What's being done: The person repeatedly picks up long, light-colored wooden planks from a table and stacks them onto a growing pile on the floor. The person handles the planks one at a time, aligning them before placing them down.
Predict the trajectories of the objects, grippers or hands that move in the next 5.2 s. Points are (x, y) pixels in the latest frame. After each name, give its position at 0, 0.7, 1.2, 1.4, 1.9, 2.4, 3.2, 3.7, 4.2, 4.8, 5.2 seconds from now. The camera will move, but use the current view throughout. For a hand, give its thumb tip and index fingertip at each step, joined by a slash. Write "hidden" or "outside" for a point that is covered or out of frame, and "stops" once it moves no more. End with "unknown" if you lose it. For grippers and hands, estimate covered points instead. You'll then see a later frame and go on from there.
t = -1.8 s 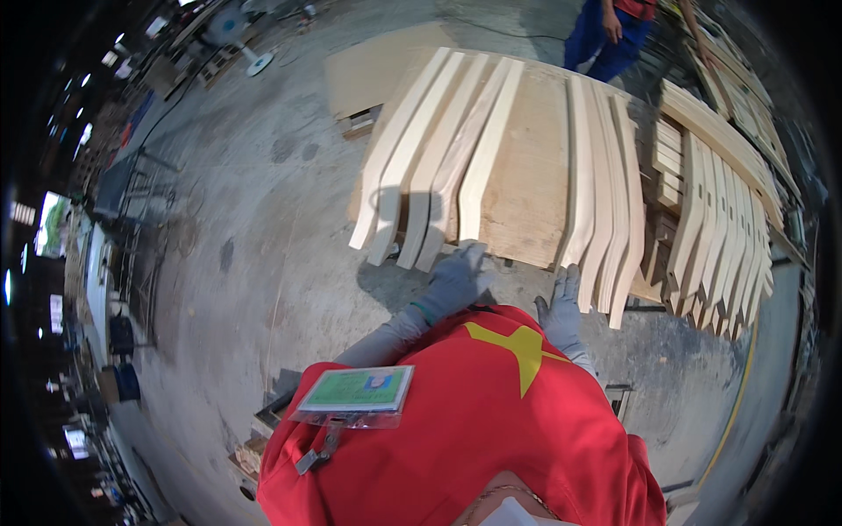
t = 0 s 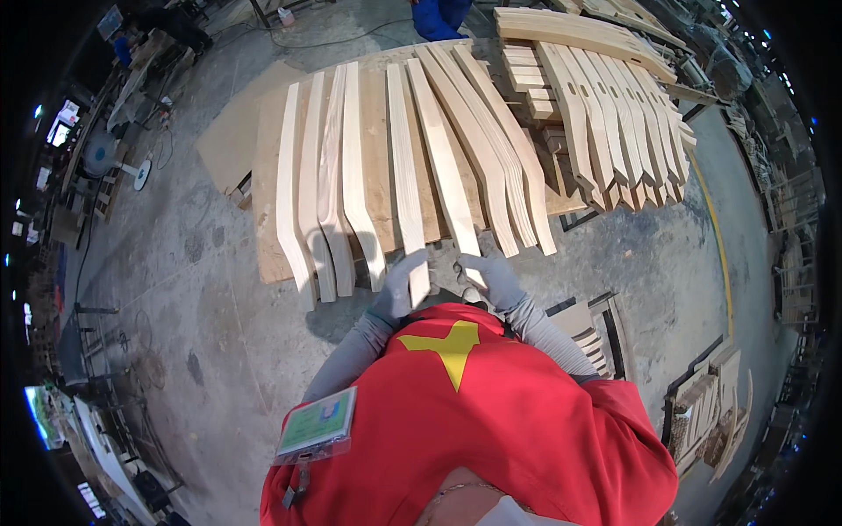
pale curved wooden plank: (404, 171) (405, 175) (400, 176) (395, 175) (392, 177) (392, 183) (395, 180) (389, 168) (385, 174) (387, 176) (395, 175)
curved wooden plank with striped grain: (497, 138) (497, 138) (492, 137) (490, 137) (488, 138) (414, 181) (458, 168) (493, 136) stops
tan curved wooden plank: (476, 142) (476, 142) (476, 142) (476, 142) (476, 142) (476, 142) (476, 142) (476, 142) (470, 143) (430, 173) (418, 177)
left hand: (410, 259)/(425, 256) (426, 267)/(425, 261) (428, 266)/(408, 245) (428, 263)/(411, 241) (420, 263)/(401, 242) (417, 282)/(409, 259) (411, 270)/(420, 271) (421, 277)/(402, 261) (422, 276)/(405, 254) (419, 301)/(412, 272) (430, 302)/(415, 272)
right hand: (461, 270)/(460, 234) (456, 265)/(482, 231) (512, 221)/(517, 203) (512, 217)/(524, 187) (522, 222)/(516, 215) (430, 274)/(442, 257) (470, 265)/(476, 254) (503, 205)/(516, 186) (485, 226)/(497, 209) (457, 288)/(446, 276) (422, 283)/(434, 261)

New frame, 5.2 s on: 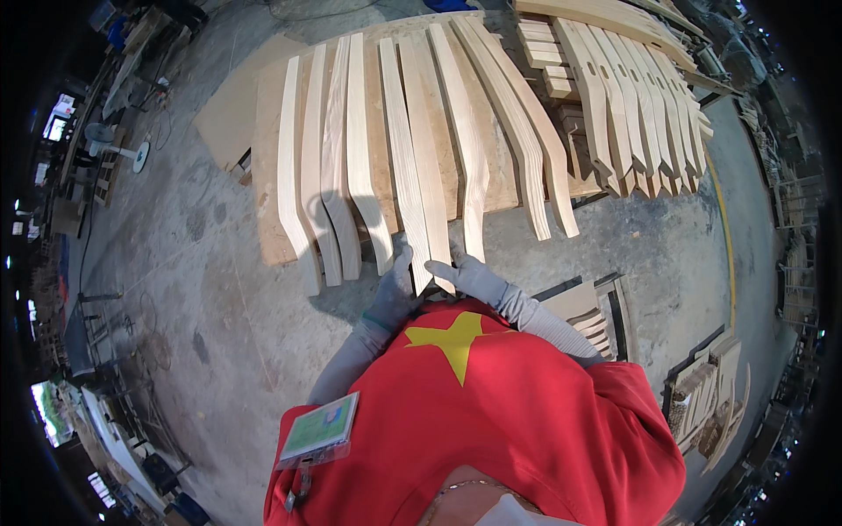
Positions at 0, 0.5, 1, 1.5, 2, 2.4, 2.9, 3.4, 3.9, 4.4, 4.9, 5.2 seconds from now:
pale curved wooden plank: (401, 155) (402, 150) (398, 155) (280, 156) (262, 179) stops
pale curved wooden plank: (464, 129) (465, 120) (486, 108) stops
tan curved wooden plank: (425, 155) (421, 151) (421, 151) (420, 148) (425, 150) (429, 144) (449, 132) (449, 139) (441, 151) (451, 139) (461, 136) (442, 140)
light curved wooden plank: (312, 155) (312, 155) (312, 155) (312, 155) (312, 155) (304, 165) (308, 155) (387, 145) (419, 156) (419, 143) (402, 147) (405, 150)
left hand: (438, 286)/(423, 255) (436, 289)/(427, 258) (431, 275)/(429, 257) (318, 273)/(311, 263) (295, 266)/(291, 265) (331, 246)/(315, 234) (340, 243)/(323, 235) (403, 250)/(405, 248) (441, 259)/(448, 264) (440, 244)/(442, 244) (436, 261)/(412, 236) (440, 252)/(424, 224)
right hand: (431, 266)/(442, 242) (455, 218)/(492, 186) (449, 231)/(452, 223) (440, 244)/(432, 245) (446, 240)/(436, 243) (445, 244)/(446, 240) (463, 243)/(484, 207) (473, 229)/(469, 228) (472, 227)/(447, 252) (460, 229)/(455, 231) (479, 244)/(495, 223) (459, 247)/(470, 227)

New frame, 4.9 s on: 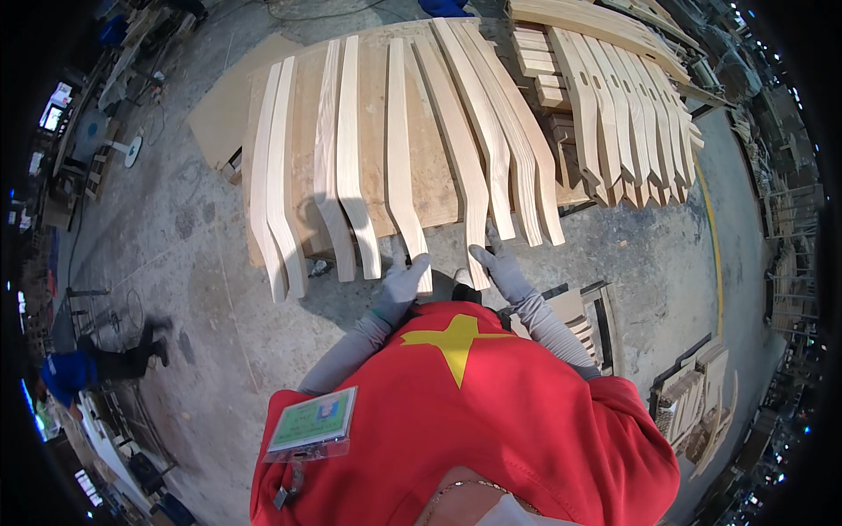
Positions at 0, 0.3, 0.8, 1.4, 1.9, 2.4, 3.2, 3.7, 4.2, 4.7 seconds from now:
tan curved wooden plank: (458, 142) (439, 145) (442, 145) (440, 149) (445, 153) (444, 151) (428, 138) (510, 175) (627, 81) (591, 44)
light curved wooden plank: (399, 149) (402, 153) (402, 151) (401, 155) (407, 158) (417, 155) (407, 130) (488, 180) (619, 93) (586, 58)
left hand: (426, 265)/(403, 238) (431, 256)/(416, 227) (422, 251)/(427, 235) (410, 252)/(427, 239) (410, 248)/(425, 245) (440, 270)/(414, 242) (343, 299)/(344, 282) (355, 255)/(355, 232) (424, 168)/(410, 147) (434, 167)/(417, 148)
right hand: (470, 250)/(486, 230) (450, 253)/(461, 233) (450, 241)/(442, 231) (461, 241)/(441, 239) (461, 267)/(450, 243) (446, 267)/(464, 245) (404, 147)/(423, 110) (500, 212)/(506, 155) (637, 126)/(627, 78) (627, 71)/(612, 37)

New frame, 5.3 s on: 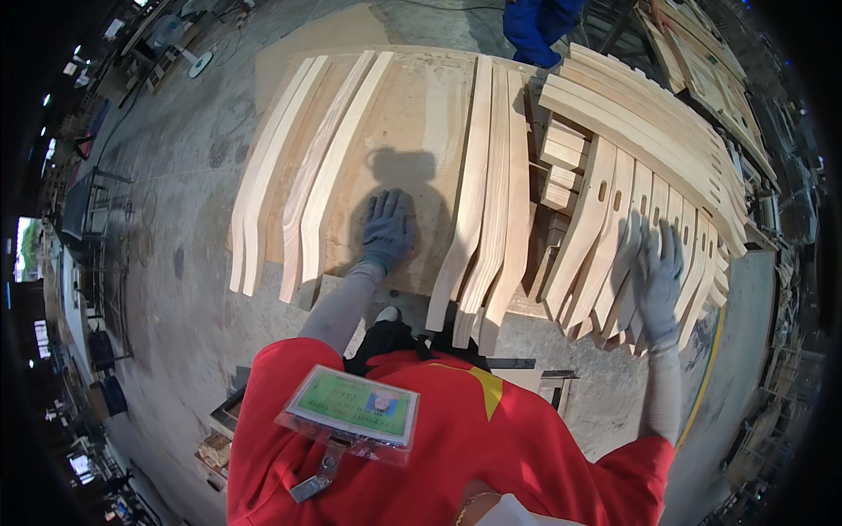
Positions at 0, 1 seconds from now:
left hand: (411, 217)/(404, 192) (339, 159)/(339, 136)
right hand: (644, 261)/(651, 228) (417, 447)/(442, 449)

